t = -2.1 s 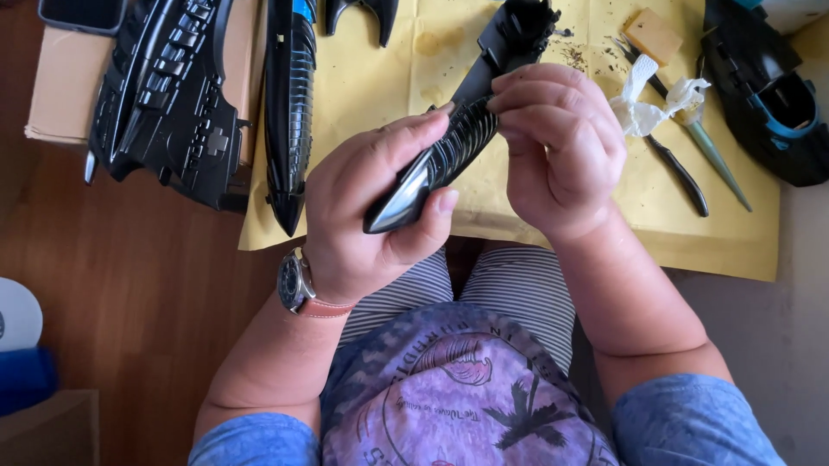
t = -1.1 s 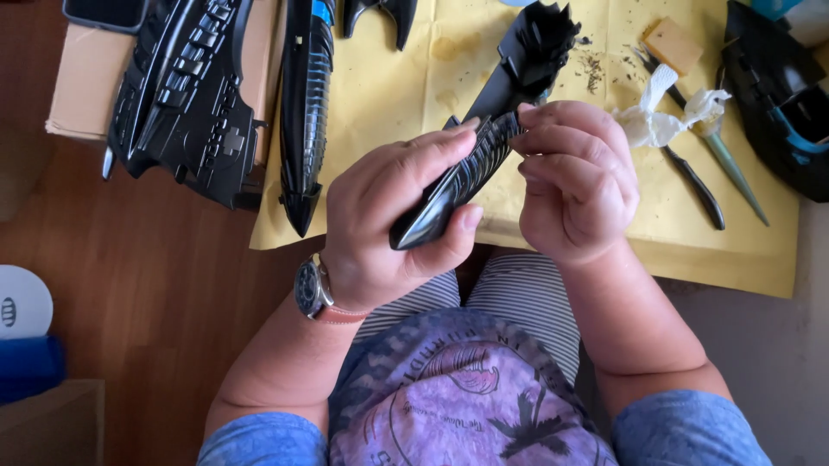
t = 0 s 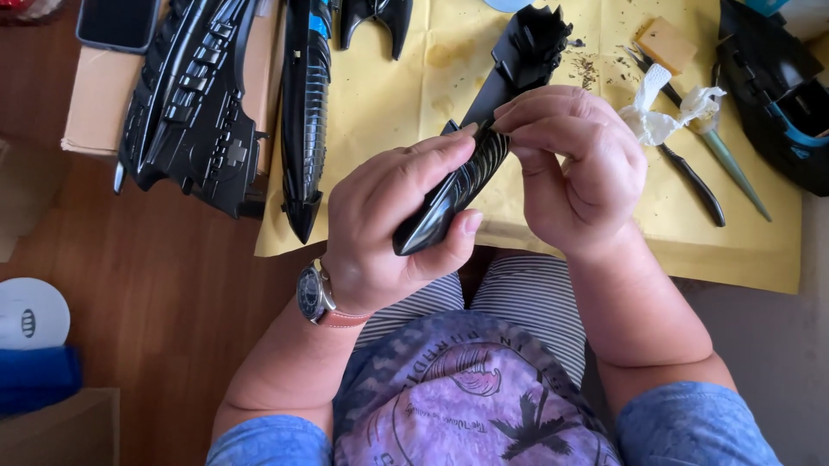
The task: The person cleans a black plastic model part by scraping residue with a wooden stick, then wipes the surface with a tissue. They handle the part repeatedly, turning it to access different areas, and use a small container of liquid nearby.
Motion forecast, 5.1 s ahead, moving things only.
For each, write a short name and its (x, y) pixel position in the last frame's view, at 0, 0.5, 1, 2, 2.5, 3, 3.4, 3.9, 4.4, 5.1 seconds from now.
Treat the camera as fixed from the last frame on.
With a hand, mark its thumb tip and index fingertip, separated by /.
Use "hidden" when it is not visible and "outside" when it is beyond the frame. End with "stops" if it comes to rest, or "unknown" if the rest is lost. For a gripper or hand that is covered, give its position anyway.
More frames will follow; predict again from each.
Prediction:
long curved black plastic model part: (490, 127) (491, 134) (484, 133) (496, 128) (494, 125) (505, 123) (501, 124) (505, 126) (504, 123) (517, 117)
left hand: (476, 210)/(463, 147) (488, 218)/(473, 156) (474, 204)/(461, 145) (477, 205)/(464, 142) (473, 202)/(461, 139) (487, 206)/(474, 143) (482, 208)/(473, 143) (480, 204)/(472, 140) (486, 214)/(475, 148) (487, 207)/(480, 140)
right hand: (526, 130)/(524, 139) (513, 152)/(518, 148) (522, 185)/(525, 180) (530, 154)/(524, 165) (531, 177)/(522, 186) (531, 153)/(524, 156) (519, 158)/(513, 157) (526, 190)/(517, 185) (516, 177)/(512, 172) (519, 186)/(514, 176)

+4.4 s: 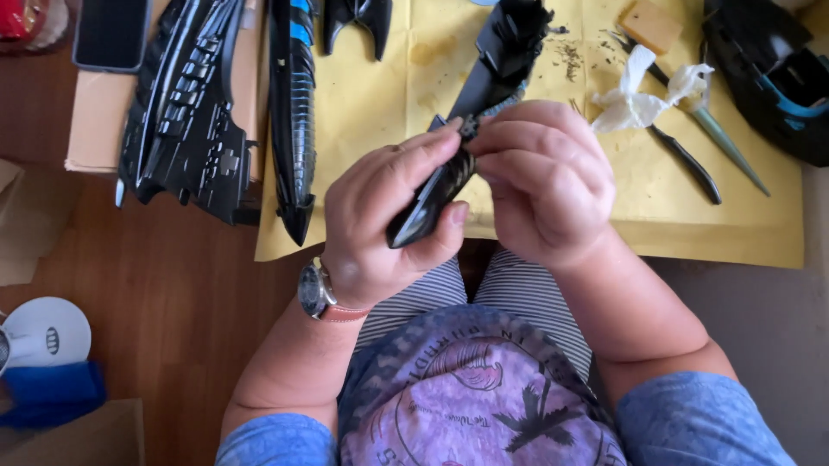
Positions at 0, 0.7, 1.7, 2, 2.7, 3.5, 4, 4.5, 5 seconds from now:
long curved black plastic model part: (475, 116) (488, 110) (492, 110) (493, 109) (500, 109) (458, 82) (488, 76) (494, 87) (508, 107)
larger crumpled white tissue: (628, 98) (628, 98) (628, 98) (628, 98) (628, 98) (628, 98) (628, 98) (632, 98) (572, 93)
left hand: (464, 206)/(450, 143) (465, 199)/(454, 134) (458, 197)/(450, 134) (461, 198)/(453, 135) (471, 211)/(456, 140) (316, 172)/(326, 121) (316, 149)/(343, 107) (345, 151)/(350, 106) (403, 172)/(390, 118)
right hand: (489, 167)/(487, 164) (492, 177)/(488, 167) (494, 203)/(482, 196) (495, 208)/(480, 197) (499, 203)/(476, 194) (645, 153)/(638, 145) (715, 158)/(681, 168) (631, 124)/(652, 91) (590, 115)/(584, 109)

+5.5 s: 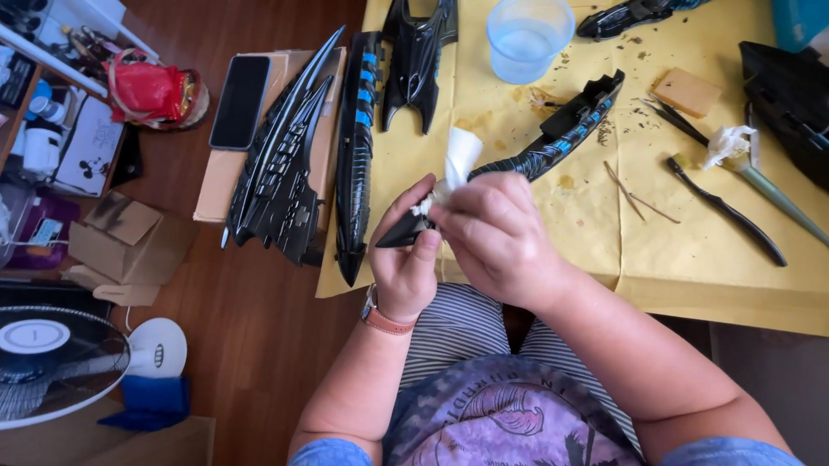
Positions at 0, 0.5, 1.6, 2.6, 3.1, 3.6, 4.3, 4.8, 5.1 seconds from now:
long curved black plastic model part: (516, 166) (539, 154) (537, 190) (527, 172) (537, 183) (549, 187) (542, 185) stops
larger crumpled white tissue: (453, 171) (472, 179) (638, 122) stops
black toothbrush: (725, 210) (725, 210) (617, 229) (498, 240) (512, 247) (540, 236) (545, 229) (514, 254) (539, 221)
left hand: (432, 228)/(423, 180) (437, 226)/(432, 181) (473, 277)/(466, 238) (471, 266)/(464, 236) (486, 272)/(474, 251) (504, 280)/(486, 256) (494, 274)/(477, 251) stops
right hand: (440, 223)/(436, 217) (473, 217)/(456, 215) (635, 226)/(624, 226) (502, 205)/(548, 227) (528, 220)/(549, 245) (571, 212)/(578, 239) (568, 210)/(578, 222) (533, 224)/(543, 241) (564, 204)/(564, 224)

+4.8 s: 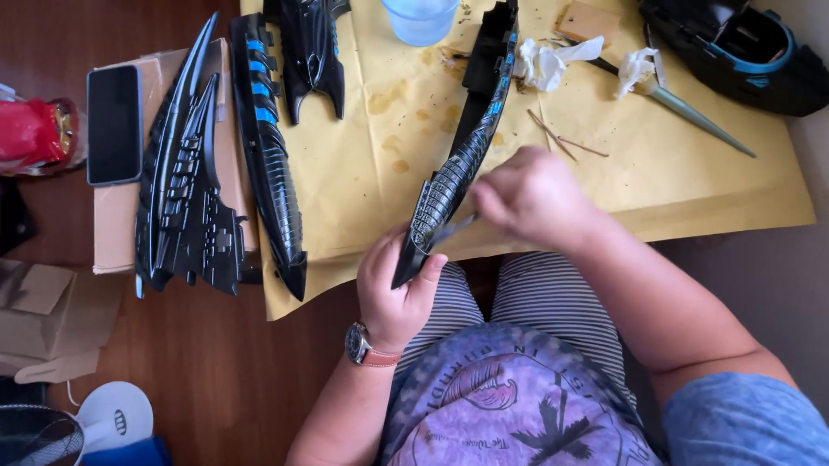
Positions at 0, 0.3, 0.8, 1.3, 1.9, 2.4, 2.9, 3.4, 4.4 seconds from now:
long curved black plastic model part: (471, 145) (471, 144) (465, 145) (455, 138) (454, 137) (460, 145) (459, 148) (463, 150) (464, 141)
black toothbrush: (461, 224) (478, 184) (489, 166) (496, 150) (489, 165) (455, 229) (466, 207) (484, 178) (624, 104)
left hand: (446, 252)/(423, 231) (444, 255)/(421, 233) (436, 252)/(414, 231) (421, 245)/(396, 224) (417, 247)/(398, 226) (434, 256)/(408, 234) (437, 259)/(415, 239) (439, 262)/(417, 242) (420, 249)/(400, 219)
right hand: (472, 191)/(487, 205) (498, 163)/(503, 182) (506, 147)/(510, 166) (513, 130)/(508, 148) (510, 141)/(512, 163) (466, 200)/(496, 219) (484, 180)/(508, 205) (501, 155)/(520, 180) (657, 68)/(662, 75)

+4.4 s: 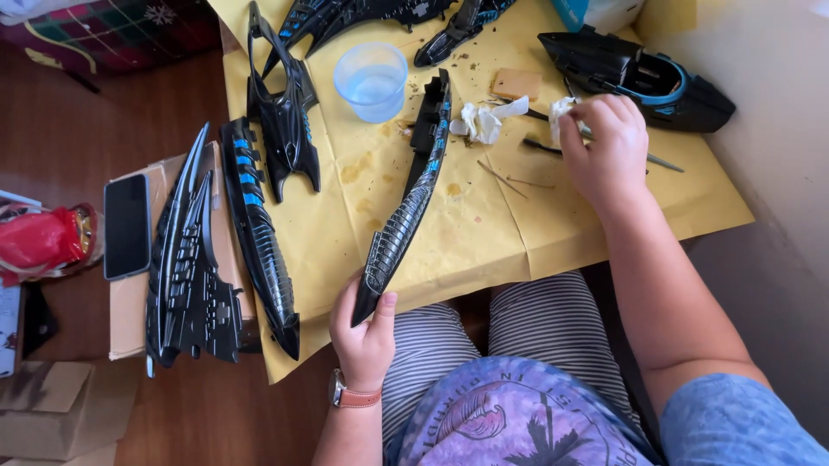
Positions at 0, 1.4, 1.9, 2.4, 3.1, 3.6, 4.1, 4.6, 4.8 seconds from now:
long curved black plastic model part: (414, 197) (391, 193) (388, 189) (390, 191) (381, 186) (382, 184) (388, 190) (396, 191) (398, 192)
blue tissue pack: (589, 10) outside outside outside outside outside outside stops
left hand: (390, 294)/(370, 270) (378, 280)/(373, 263) (375, 279)/(370, 261) (365, 292)/(362, 275) (331, 320)/(328, 296) (328, 319)/(331, 294) (336, 322)/(330, 295) (342, 324)/(333, 298) (343, 324)/(333, 295)
right hand: (568, 114)/(574, 119) outside outside outside outside outside outside outside outside

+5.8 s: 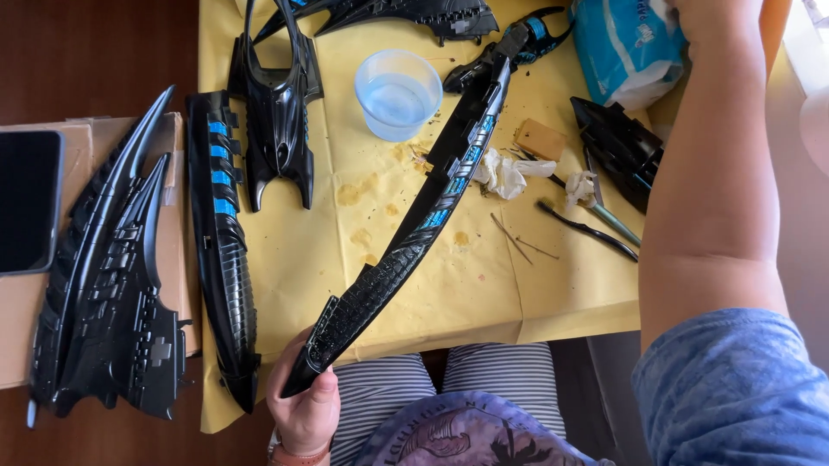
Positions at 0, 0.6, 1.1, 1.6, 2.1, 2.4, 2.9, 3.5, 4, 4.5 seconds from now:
long curved black plastic model part: (414, 236) (416, 230) (418, 236) (415, 234) (421, 244) (420, 245) (422, 246) (422, 244) (421, 242) (439, 229)
blue tissue pack: (626, 47) (631, 47) (630, 53) (628, 60) (622, 60) (631, 59) (631, 59) (631, 59) (629, 57) (638, 106)
fresh white tissue sheet: hidden hidden hidden (699, 27) (683, 21) (691, 17) (693, 21) (753, 46) (653, 143) hidden
left hand: (327, 375)/(317, 340) (328, 374)/(315, 332) (336, 366)/(327, 328) (337, 369)/(323, 326) (338, 374)/(327, 332) (339, 374)/(327, 333) (340, 373)/(333, 334) (337, 369)/(327, 328) (334, 366)/(326, 326) (358, 351)/(346, 321)

